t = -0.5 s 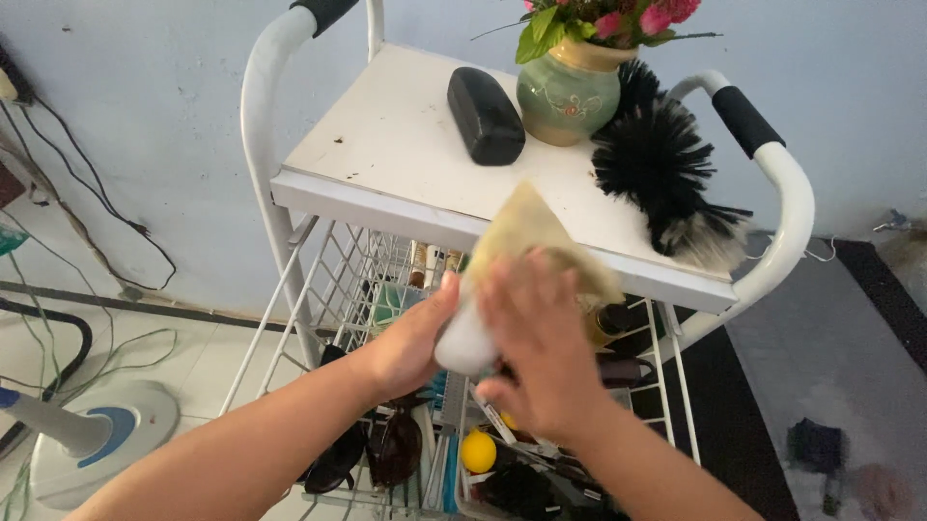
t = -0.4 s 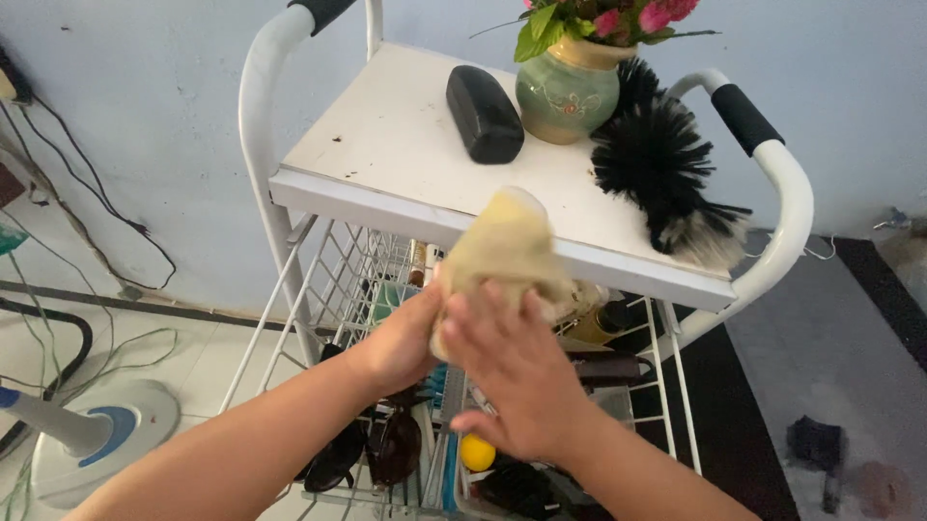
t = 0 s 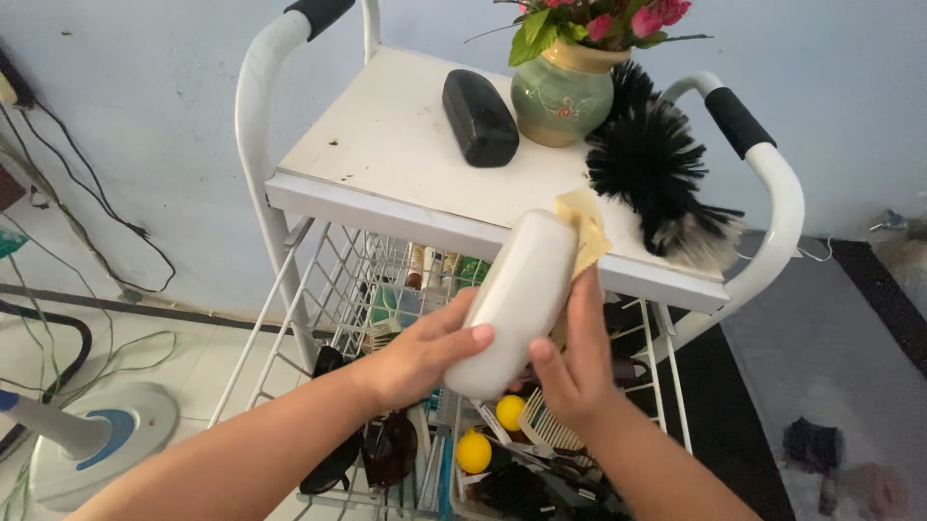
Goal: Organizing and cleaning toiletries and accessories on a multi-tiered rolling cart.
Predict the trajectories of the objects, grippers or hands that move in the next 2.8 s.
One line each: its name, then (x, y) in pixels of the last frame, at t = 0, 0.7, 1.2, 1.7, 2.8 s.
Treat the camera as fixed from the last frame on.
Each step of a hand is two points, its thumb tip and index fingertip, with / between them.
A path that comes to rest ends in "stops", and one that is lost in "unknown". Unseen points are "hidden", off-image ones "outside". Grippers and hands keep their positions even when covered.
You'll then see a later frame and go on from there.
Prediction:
translucent white glasses case: (511, 304) (482, 300) (457, 253) (465, 191) (438, 123)
yellow cleaning cloth: (584, 232) (523, 278) (482, 299) (520, 342) (513, 359)
left hand: (488, 322)/(507, 295) (454, 317)/(492, 283) (415, 253)/(442, 229) (451, 206)/(428, 173) (498, 164)/(444, 105)
right hand: (538, 343)/(578, 240) (446, 405)/(514, 269) (479, 341)/(478, 306) (539, 307)/(540, 289) (532, 332)/(527, 315)

